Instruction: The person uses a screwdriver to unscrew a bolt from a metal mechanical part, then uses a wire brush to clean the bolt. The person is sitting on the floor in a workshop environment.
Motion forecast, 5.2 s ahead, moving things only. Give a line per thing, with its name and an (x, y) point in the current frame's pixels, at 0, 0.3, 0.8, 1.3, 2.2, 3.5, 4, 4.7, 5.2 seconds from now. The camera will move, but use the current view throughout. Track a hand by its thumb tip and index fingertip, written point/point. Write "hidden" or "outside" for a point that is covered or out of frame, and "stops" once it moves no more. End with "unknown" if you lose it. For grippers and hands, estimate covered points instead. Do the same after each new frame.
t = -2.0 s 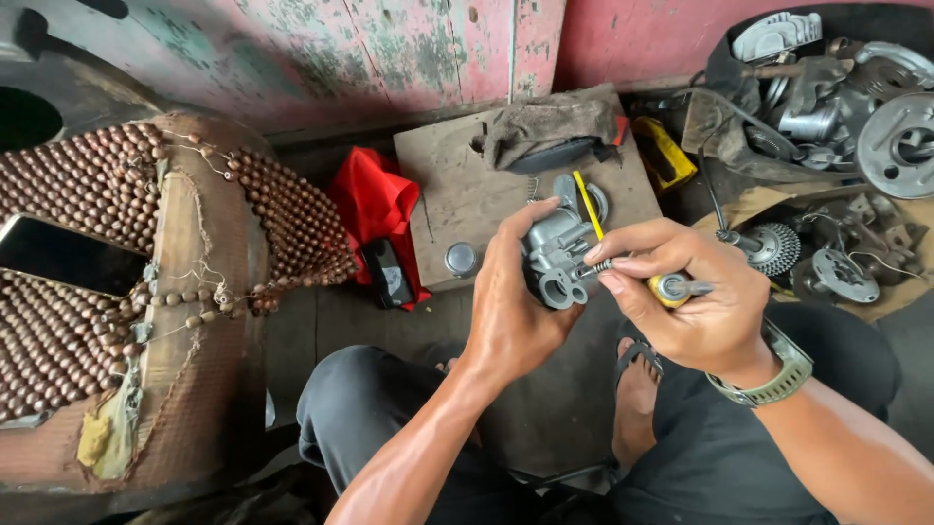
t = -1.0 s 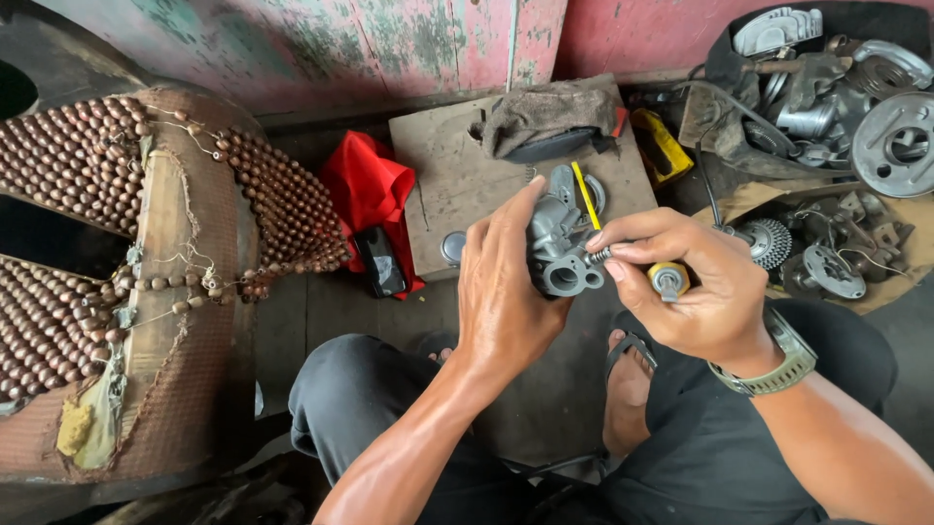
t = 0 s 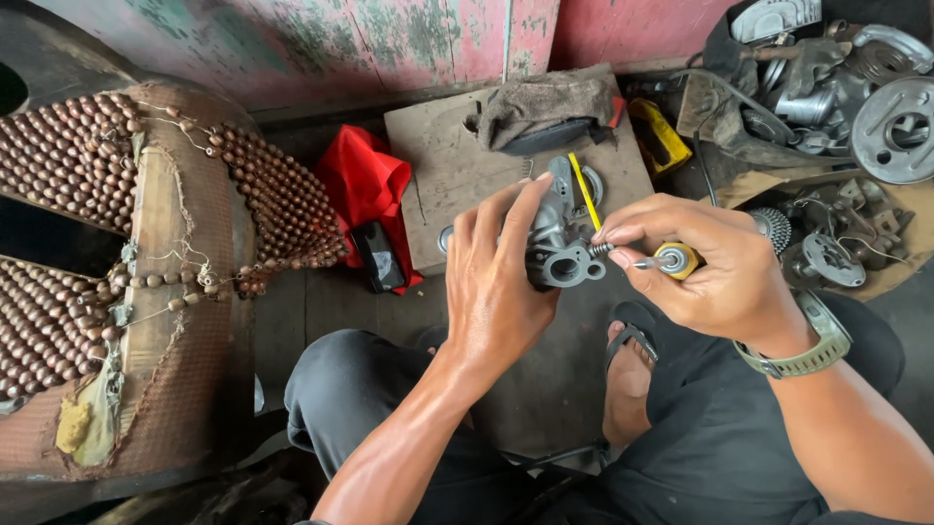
gray metal carburetor body: (558, 242) (558, 243) (558, 246) (560, 247) (559, 247) (563, 219) (579, 244) (581, 253) (581, 253)
yellow and brown screwdriver: (673, 260) (671, 257) (663, 254) (659, 251) (653, 252) (755, 133) (764, 170) (699, 179) (686, 177)
left hand: (551, 266)/(544, 183) (543, 270)/(546, 182) (544, 271)/(548, 183) (548, 275)/(553, 186) (550, 272)/(550, 190) (592, 256)/(553, 173) (587, 284)/(581, 206) (592, 293)/(584, 214) (594, 292)/(583, 215)
right hand: (617, 253)/(613, 238) (616, 257)/(613, 238) (613, 254)/(613, 241) (610, 248)/(621, 261) (602, 257)/(609, 252) (725, 159)/(669, 121) (705, 196)/(679, 194) (630, 219)/(610, 227) (622, 218)/(605, 226)

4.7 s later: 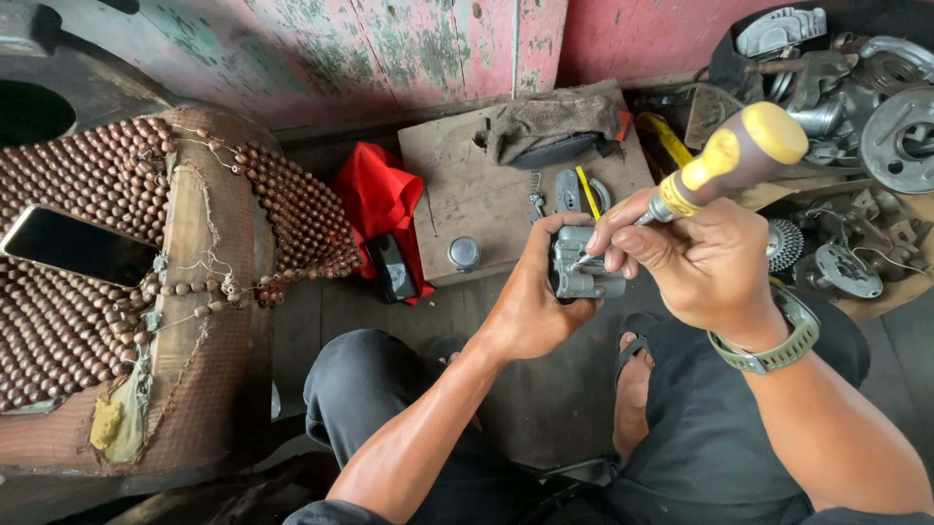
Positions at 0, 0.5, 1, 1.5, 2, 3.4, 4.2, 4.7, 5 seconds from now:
yellow and brown screwdriver: (686, 193) (674, 191) (668, 199) (653, 186) (648, 190) (649, 201) (645, 204) stops
right hand: (622, 230)/(605, 238) (614, 230)/(601, 238) (613, 240)/(601, 232) (624, 227)/(591, 218) (610, 233)/(601, 224) (609, 242)/(603, 225) (608, 246)/(600, 225) (616, 241)/(599, 228) (615, 249)/(616, 215)

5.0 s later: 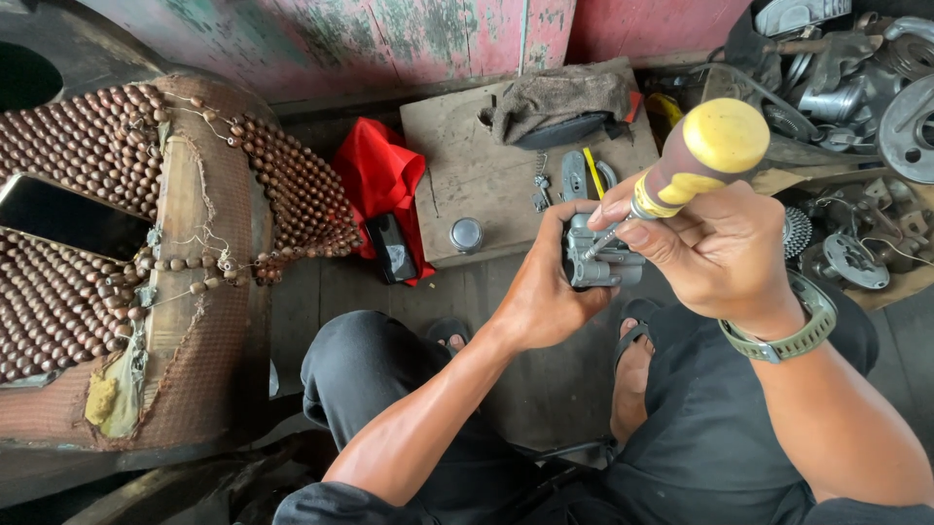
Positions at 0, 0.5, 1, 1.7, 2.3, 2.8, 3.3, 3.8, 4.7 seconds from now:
yellow and brown screwdriver: (664, 190) (678, 182) (670, 194) (675, 189) (676, 200) (677, 192) (673, 206) (682, 197) (693, 165)
right hand: (632, 231)/(634, 195) (636, 221)/(610, 202) (623, 229)/(620, 226) (642, 222)/(617, 218) (625, 238)/(622, 230) (639, 226)/(615, 221) (620, 239)/(618, 227) (638, 226)/(615, 223) (647, 210)/(620, 205)

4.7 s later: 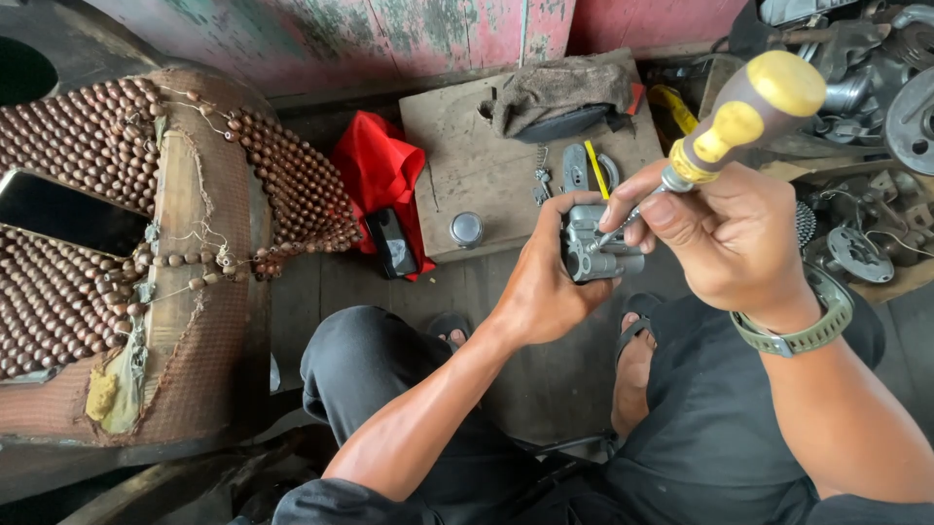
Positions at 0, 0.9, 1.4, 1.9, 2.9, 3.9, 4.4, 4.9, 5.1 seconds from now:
yellow and brown screwdriver: (696, 157) (691, 178) (683, 187) (690, 168) (671, 190) (664, 193) (684, 171) (675, 177) (676, 176)
right hand: (648, 204)/(621, 199) (633, 219)/(610, 195) (619, 221)/(615, 227) (627, 208)/(611, 214) (618, 222)/(616, 237) (611, 226)/(606, 221) (634, 216)/(608, 211) (621, 219)/(612, 219) (617, 221)/(609, 227)

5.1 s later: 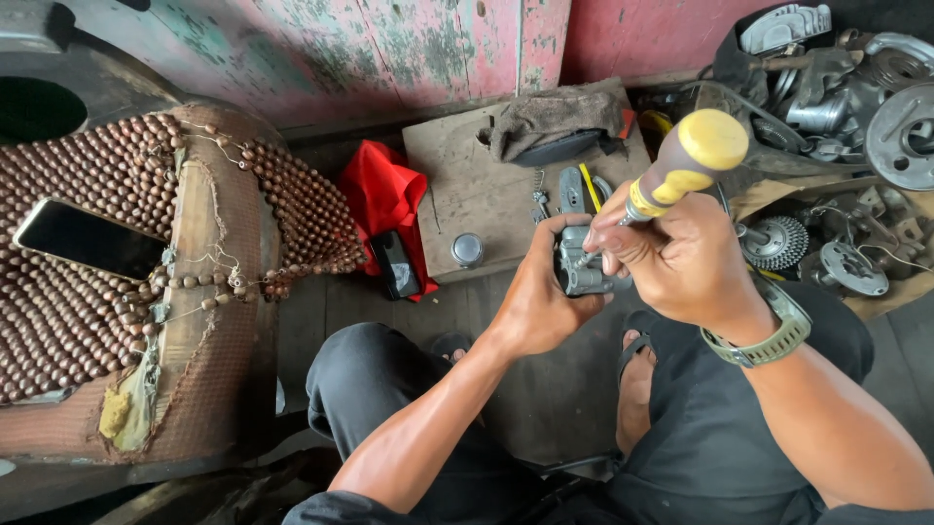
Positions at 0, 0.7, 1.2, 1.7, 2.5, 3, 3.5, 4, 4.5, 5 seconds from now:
gray metal carburetor body: (585, 261) (583, 262) (584, 262) (579, 259) (580, 261) (579, 258) (582, 260) (580, 257) (584, 250) (560, 245)
yellow and brown screwdriver: (652, 193) (641, 194) (650, 202) (648, 184) (647, 190) (658, 187) (649, 190) (654, 189) (738, 146) (771, 185)
left hand: (603, 298)/(583, 225) (607, 298)/(582, 223) (605, 299)/(584, 226) (604, 293)/(581, 221) (606, 297)/(582, 224) (604, 292)/(580, 221) (607, 295)/(581, 224) (606, 292)/(581, 219) (609, 286)/(579, 211) (545, 222)/(579, 202)
right hand: (600, 234)/(595, 241) (596, 236)/(593, 234) (590, 238)/(604, 252) (600, 233)/(590, 232) (590, 238)/(595, 237) (595, 234)/(591, 235) (584, 239)/(606, 237) (591, 236)/(590, 236) (645, 196)/(627, 204) (684, 188)/(674, 169)

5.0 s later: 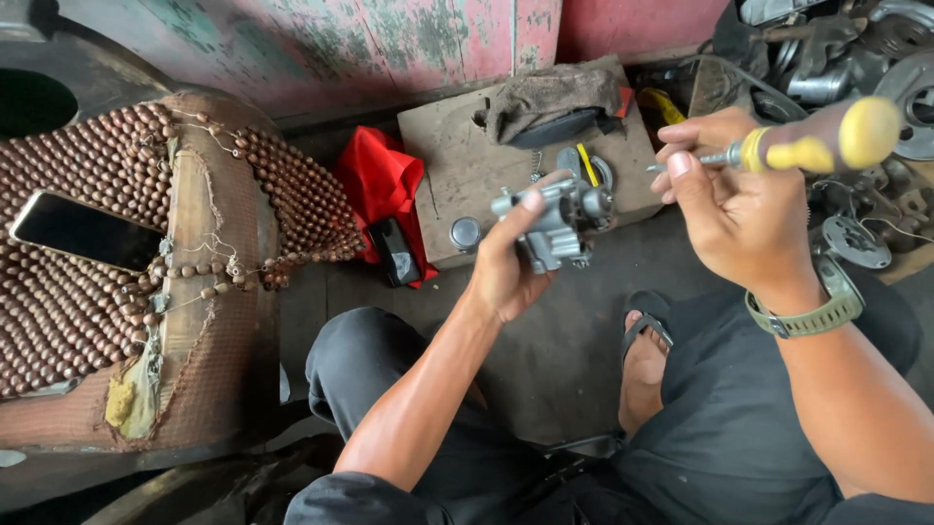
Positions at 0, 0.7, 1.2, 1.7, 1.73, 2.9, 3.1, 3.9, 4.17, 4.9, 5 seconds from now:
gray metal carburetor body: (555, 222) (506, 199) (509, 185) (489, 180) (486, 180) (419, 165) (415, 166) (424, 144) (447, 147) (460, 172) (459, 175)
yellow and brown screwdriver: (766, 149) (750, 186) (602, 157) (554, 136) (556, 135) hidden hidden (497, 209) stops
left hand: (538, 197)/(574, 177) (444, 156)/(518, 150) (444, 147)/(503, 143) (422, 150)/(487, 148) (419, 150)/(485, 149) (349, 153)/(403, 141) (347, 155)/(402, 140) (357, 121)/(416, 133) (395, 115)/(444, 142) (456, 144)/(444, 180) (450, 151)/(437, 184)
right hand: (678, 157)/(667, 138) (696, 154)/(693, 163) (562, 171)/(562, 157) (550, 155)/(567, 151) (552, 152)/(566, 145) (515, 186)/(522, 168) (519, 183)/(530, 166) (556, 162)/(559, 164) (564, 148)/(567, 151) (657, 101)/(651, 113) (667, 94)/(661, 109)

